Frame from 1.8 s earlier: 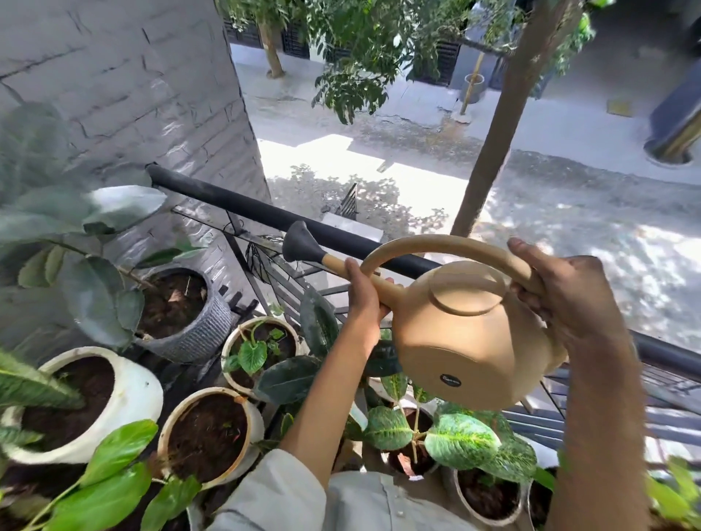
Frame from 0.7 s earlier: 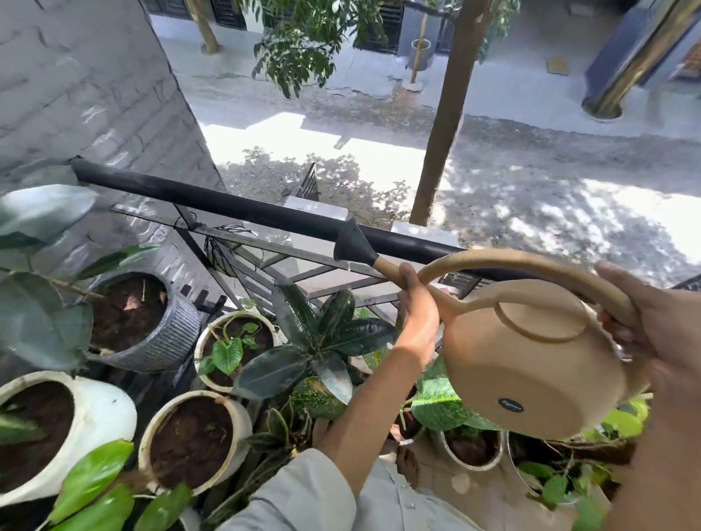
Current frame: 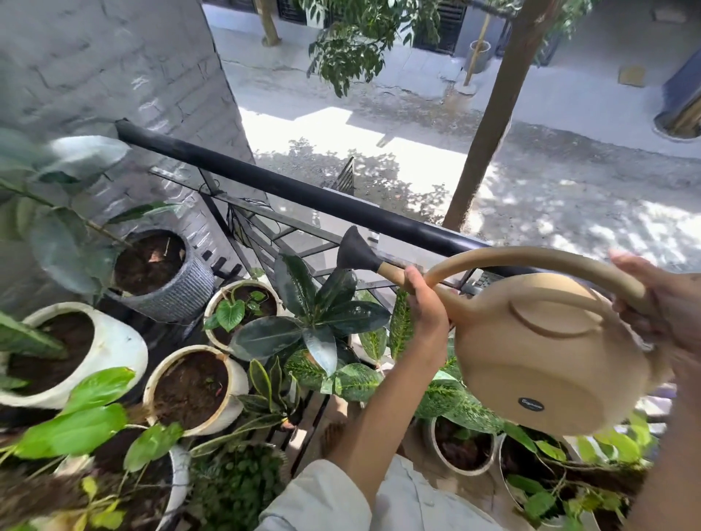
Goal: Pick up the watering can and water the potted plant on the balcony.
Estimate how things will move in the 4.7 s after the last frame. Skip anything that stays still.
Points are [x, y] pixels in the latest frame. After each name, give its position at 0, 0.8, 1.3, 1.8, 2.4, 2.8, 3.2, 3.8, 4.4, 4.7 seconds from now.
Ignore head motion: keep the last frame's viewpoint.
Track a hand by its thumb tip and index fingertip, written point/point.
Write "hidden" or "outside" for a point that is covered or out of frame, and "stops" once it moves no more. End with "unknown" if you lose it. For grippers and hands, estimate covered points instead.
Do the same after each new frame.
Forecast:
tan watering can with black nozzle: [542, 343] [513, 338] [535, 340] [527, 333] [479, 309] [436, 288] [430, 292] [471, 330] [547, 393] [609, 422]
left hand: [408, 267]/[425, 274] [370, 302]/[395, 301] [390, 313]/[410, 315] [377, 316]/[405, 312] [342, 295]/[387, 295] [305, 267]/[336, 272] [315, 249]/[335, 266] [373, 253]/[381, 278] [432, 289]/[441, 307] [473, 311]/[475, 325]
right hand: [625, 245]/[623, 300] [556, 241]/[570, 291] unknown

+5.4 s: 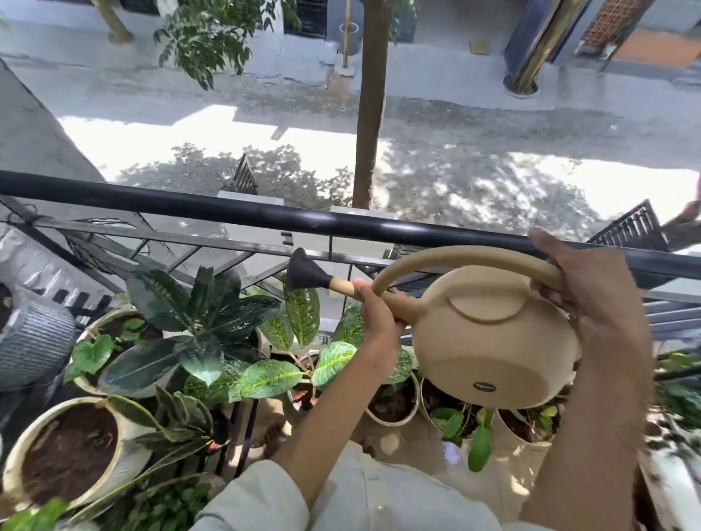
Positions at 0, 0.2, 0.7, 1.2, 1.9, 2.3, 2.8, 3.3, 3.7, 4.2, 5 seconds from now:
tan watering can with black nozzle: [490, 328] [496, 329] [498, 341] [475, 344] [451, 345] [451, 351] [492, 374] [542, 385] [573, 416] [630, 475] outside
left hand: [355, 279]/[390, 288] [361, 279]/[401, 291] [360, 288]/[390, 298] [346, 299]/[378, 302] [336, 298]/[370, 305] [330, 300]/[361, 307] [357, 302]/[386, 308] [390, 303]/[409, 308] [427, 310]/[434, 317] [484, 324]/[485, 335] [577, 378]/[579, 382]
right hand: [536, 223]/[532, 279] [544, 225]/[540, 275] [541, 237]/[541, 292] [515, 248]/[529, 304] [498, 253]/[502, 305] [495, 261]/[499, 312] [567, 264]/[555, 337] [641, 276]/[630, 349] outside/[696, 396] outside outside

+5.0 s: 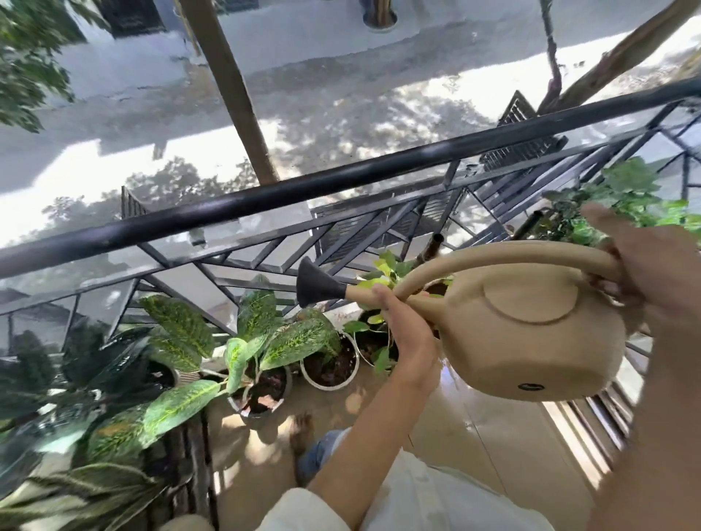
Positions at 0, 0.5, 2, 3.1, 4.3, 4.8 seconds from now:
tan watering can with black nozzle: [528, 323] [519, 290] [521, 292] [615, 322] [615, 345] [633, 371]
left hand: [375, 284]/[398, 284] [371, 278]/[397, 275] [374, 288]/[390, 285] [477, 268]/[456, 283] [463, 266]/[482, 283] [482, 275]/[509, 297]
right hand: [590, 193]/[595, 261] [567, 161]/[580, 225] [554, 174]/[565, 227] [694, 217]/outside outside outside

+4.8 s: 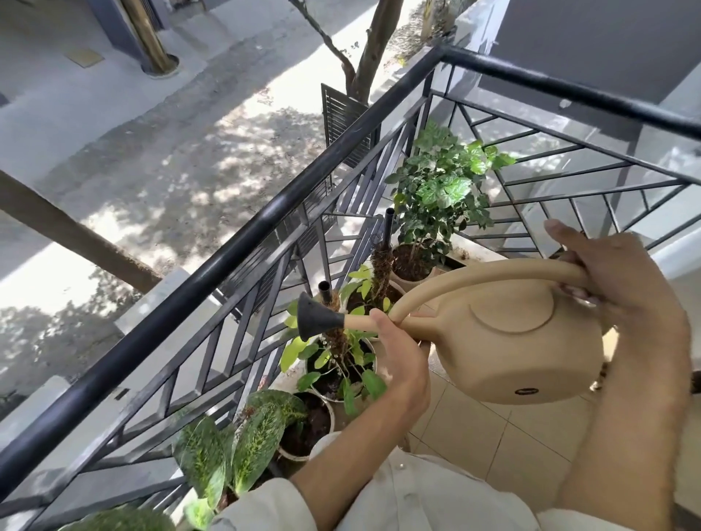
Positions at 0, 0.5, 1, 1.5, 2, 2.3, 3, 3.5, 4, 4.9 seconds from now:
tan watering can with black nozzle: [515, 333] [525, 330] [515, 311] [524, 284] [561, 206] [584, 185] [612, 169] [602, 158] [593, 161] [566, 166]
left hand: [375, 310]/[406, 310] [383, 305]/[427, 310] [375, 289]/[402, 289] [390, 271]/[413, 273] [432, 219]/[458, 219] [456, 197]/[473, 201] [486, 178]/[510, 181] [478, 174]/[496, 180] [471, 171]/[491, 177] [456, 167]/[481, 171]
right hand: [549, 219]/[556, 272] [574, 207]/[571, 266] [576, 184]/[575, 253] [566, 162]/[574, 226] [593, 89]/[605, 153] [623, 65]/[623, 130] [655, 51]/[642, 112] [647, 38]/[633, 96] [633, 50]/[627, 105] [620, 67]/[609, 123]

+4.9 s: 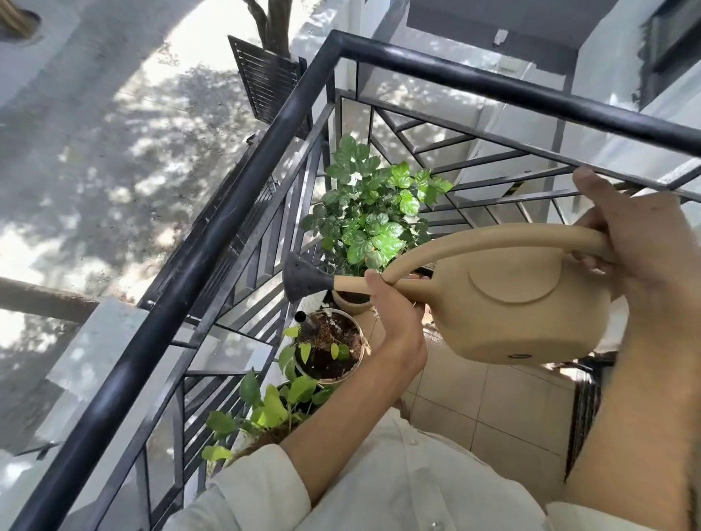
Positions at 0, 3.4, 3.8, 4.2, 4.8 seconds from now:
tan watering can with black nozzle: [515, 296] [443, 301] [447, 291] [465, 286] [477, 284]
left hand: [370, 272]/[404, 274] [399, 271]/[410, 279] [421, 265]/[427, 265] [449, 260]/[444, 265] [445, 265]/[449, 272]
right hand: [583, 162]/[568, 234] [448, 289]/[457, 296] [466, 304]/[472, 305] [482, 298]/[483, 299] [498, 296]/[493, 295]

